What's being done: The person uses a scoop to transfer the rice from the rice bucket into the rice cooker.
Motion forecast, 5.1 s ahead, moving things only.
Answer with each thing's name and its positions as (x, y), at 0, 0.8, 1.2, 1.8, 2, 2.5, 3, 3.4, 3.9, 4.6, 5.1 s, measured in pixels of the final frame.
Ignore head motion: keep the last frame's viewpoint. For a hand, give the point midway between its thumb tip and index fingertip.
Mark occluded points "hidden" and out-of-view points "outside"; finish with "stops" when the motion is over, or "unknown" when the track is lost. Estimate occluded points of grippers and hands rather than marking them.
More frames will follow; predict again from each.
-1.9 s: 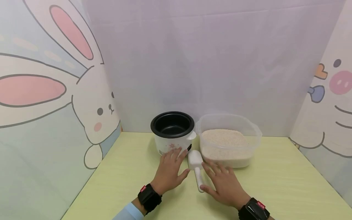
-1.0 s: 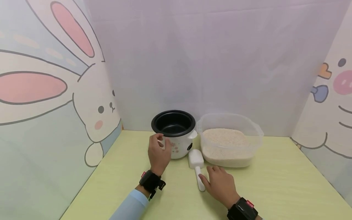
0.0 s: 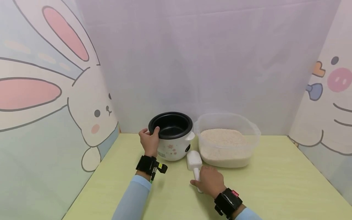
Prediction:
white plastic rice scoop: (195, 164) (196, 164) (198, 163) (197, 165) (196, 164) (194, 147) (204, 127) (215, 121) (223, 119) (229, 127) (237, 128)
right hand: (199, 179) (205, 179) (205, 178) (209, 174) (207, 173) (208, 159) (218, 141) (227, 134) (232, 132) (236, 139) (240, 140)

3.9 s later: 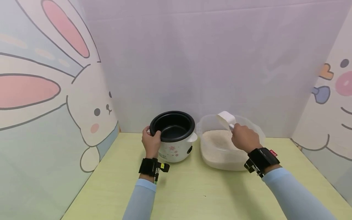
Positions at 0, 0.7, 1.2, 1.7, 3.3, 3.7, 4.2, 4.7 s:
white plastic rice scoop: (227, 121) (232, 129) (240, 131) (237, 135) (230, 141) (227, 143) (221, 141) (222, 135)
right hand: (236, 134) (240, 142) (244, 143) (243, 145) (236, 147) (230, 145) (231, 142) (232, 138)

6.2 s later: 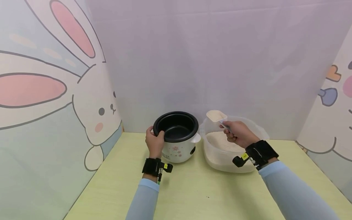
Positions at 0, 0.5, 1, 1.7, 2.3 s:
white plastic rice scoop: (218, 119) (203, 111) (195, 114) (191, 114) hidden
right hand: (224, 124) (208, 120) (200, 122) (196, 123) unknown

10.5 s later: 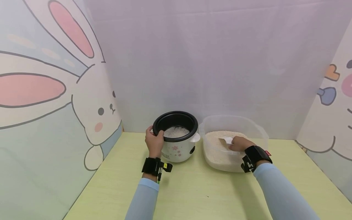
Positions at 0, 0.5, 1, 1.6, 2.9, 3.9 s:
white plastic rice scoop: (226, 141) (225, 142) (223, 143) (220, 143) (220, 133) hidden
right hand: (233, 147) (232, 147) (227, 148) (226, 144) (230, 138) unknown

